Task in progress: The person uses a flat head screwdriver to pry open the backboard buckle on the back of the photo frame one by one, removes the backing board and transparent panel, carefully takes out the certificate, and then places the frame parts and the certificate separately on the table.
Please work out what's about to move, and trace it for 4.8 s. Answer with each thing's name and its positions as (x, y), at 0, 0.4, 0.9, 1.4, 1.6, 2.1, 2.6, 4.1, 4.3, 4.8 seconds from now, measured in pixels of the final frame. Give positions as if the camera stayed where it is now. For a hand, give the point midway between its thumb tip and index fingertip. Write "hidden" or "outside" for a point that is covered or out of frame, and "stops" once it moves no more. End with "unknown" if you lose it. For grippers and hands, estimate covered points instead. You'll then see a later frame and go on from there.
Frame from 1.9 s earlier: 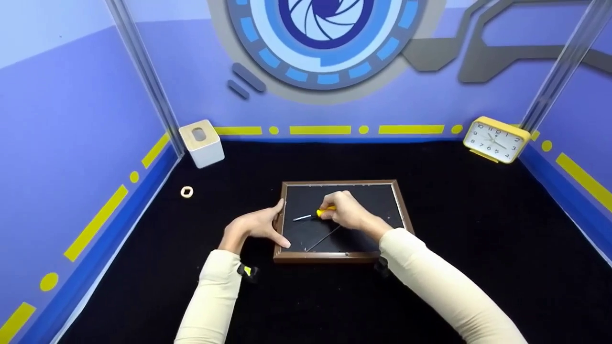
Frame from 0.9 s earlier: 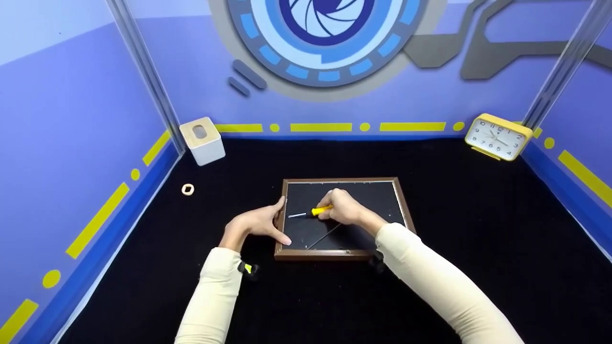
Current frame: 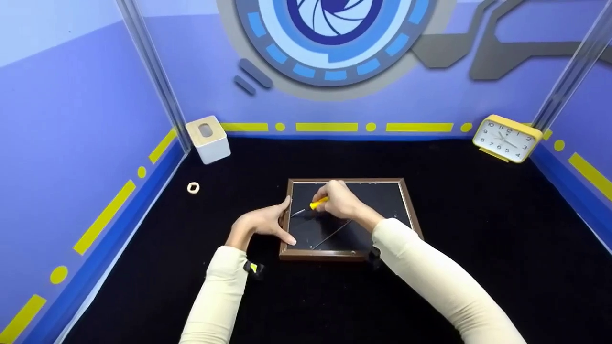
yellow-handled flat head screwdriver: (313, 205) (304, 201) (298, 202) (292, 203) (303, 200) (359, 184) (399, 193) (408, 217) (411, 210) (414, 226)
left hand: (296, 221) (297, 220) (300, 226) (298, 219) (295, 219) (295, 220) (295, 220) (303, 194) (298, 194) (294, 194)
right hand: (318, 209) (309, 203) (291, 201) (297, 202) (308, 203) (362, 190) (402, 196) (412, 233) (414, 225) (406, 246)

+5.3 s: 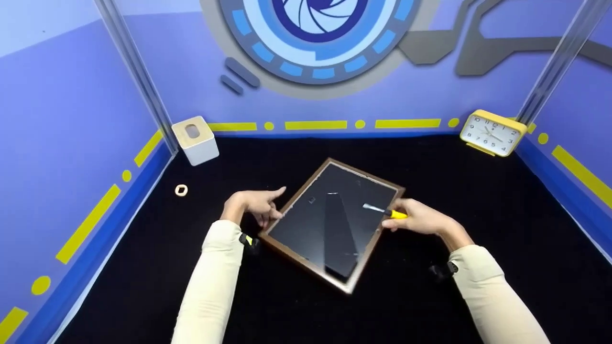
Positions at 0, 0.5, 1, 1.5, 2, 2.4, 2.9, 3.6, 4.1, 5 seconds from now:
brown wooden photo frame: (334, 217) (341, 221) (345, 223) stops
yellow-handled flat head screwdriver: (393, 214) (384, 216) (388, 210) (390, 209) (392, 208) (392, 198) (392, 193) (383, 195) (346, 194) (330, 211)
black backing board with stand: (334, 217) (341, 220) (345, 222) stops
left hand: (289, 205) (294, 220) (301, 231) stops
right hand: (389, 226) (386, 222) (389, 217) (390, 218) (390, 214) (394, 204) (395, 197) (387, 201) (350, 201) (335, 218)

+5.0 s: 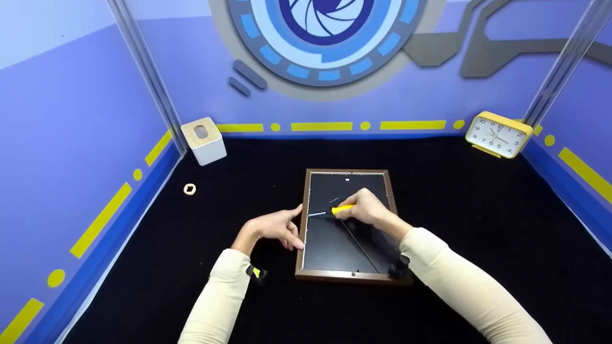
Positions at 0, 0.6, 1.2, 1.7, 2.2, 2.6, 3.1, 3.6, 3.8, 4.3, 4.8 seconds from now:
yellow-handled flat head screwdriver: (335, 210) (336, 211) (335, 212) (335, 212) (324, 200) (320, 200) (314, 200) (350, 188) (375, 192) (432, 197) (439, 212)
right hand: (340, 218) (341, 219) (340, 219) (339, 219) (329, 207) (306, 195) (323, 199) (355, 195) (380, 199) (436, 203) (443, 216)

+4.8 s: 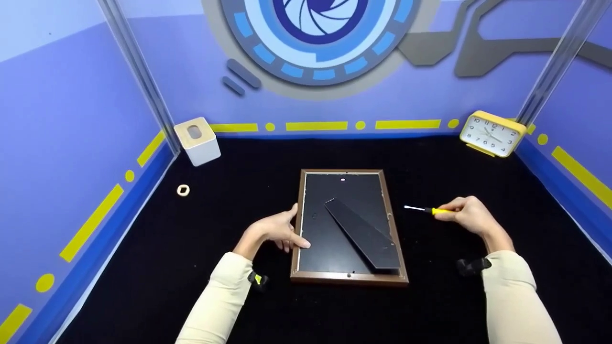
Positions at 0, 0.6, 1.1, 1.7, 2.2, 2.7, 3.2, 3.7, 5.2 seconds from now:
yellow-handled flat head screwdriver: (434, 211) (435, 212) (435, 213) (439, 215) (445, 218) stops
right hand: (438, 215) (439, 218) (442, 205) (401, 199) (359, 221) (353, 236) (356, 230) (357, 226) (359, 226)

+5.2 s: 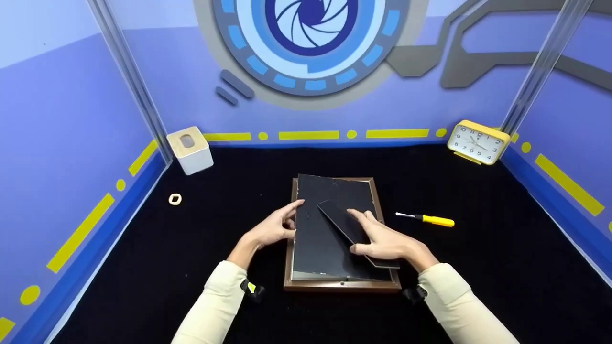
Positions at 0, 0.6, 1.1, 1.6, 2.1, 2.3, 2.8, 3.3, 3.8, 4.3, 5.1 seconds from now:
black backing board with stand: (338, 227) (339, 226) (332, 212) (324, 198) (322, 195) (322, 192) (348, 172) (411, 156) (426, 173) (428, 176) (431, 176)
left hand: (304, 221) (308, 216) (301, 209) (292, 200) (291, 199) (289, 194) (297, 210) unknown
right hand: (351, 232) (351, 232) (356, 220) (368, 216) (368, 223) (370, 219) (393, 197) (446, 183) (460, 192) (462, 197) (465, 199)

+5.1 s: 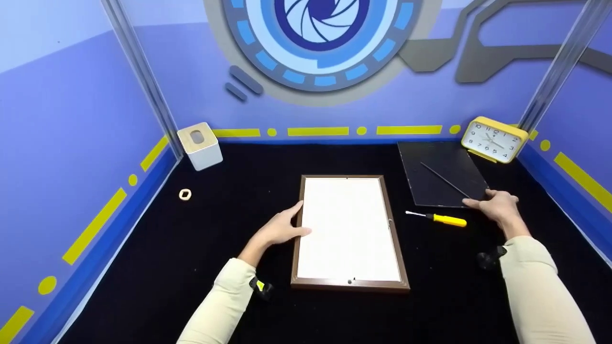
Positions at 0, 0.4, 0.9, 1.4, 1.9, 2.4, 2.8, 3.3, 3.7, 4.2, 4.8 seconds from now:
right hand: (479, 198) (484, 201) (485, 207) (486, 205) (485, 201) (480, 184) (435, 184) (384, 227) (385, 230) (385, 239) (380, 242)

